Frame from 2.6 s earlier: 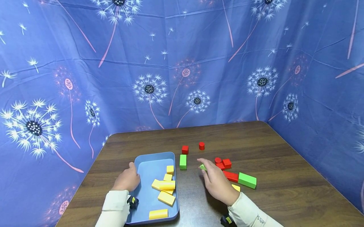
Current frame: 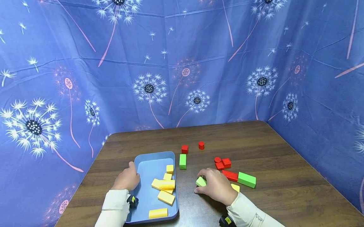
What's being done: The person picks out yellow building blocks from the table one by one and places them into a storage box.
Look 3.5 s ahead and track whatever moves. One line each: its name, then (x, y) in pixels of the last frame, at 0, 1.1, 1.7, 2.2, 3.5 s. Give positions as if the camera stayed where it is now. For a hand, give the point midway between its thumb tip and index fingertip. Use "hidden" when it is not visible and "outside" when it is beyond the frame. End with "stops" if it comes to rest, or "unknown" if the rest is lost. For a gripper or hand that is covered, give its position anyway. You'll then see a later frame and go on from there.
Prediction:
small yellow block: (235, 188) (235, 188) (235, 188) (235, 188) (214, 178)
right hand: (200, 187) (201, 187) (205, 187) (230, 185) (219, 183)

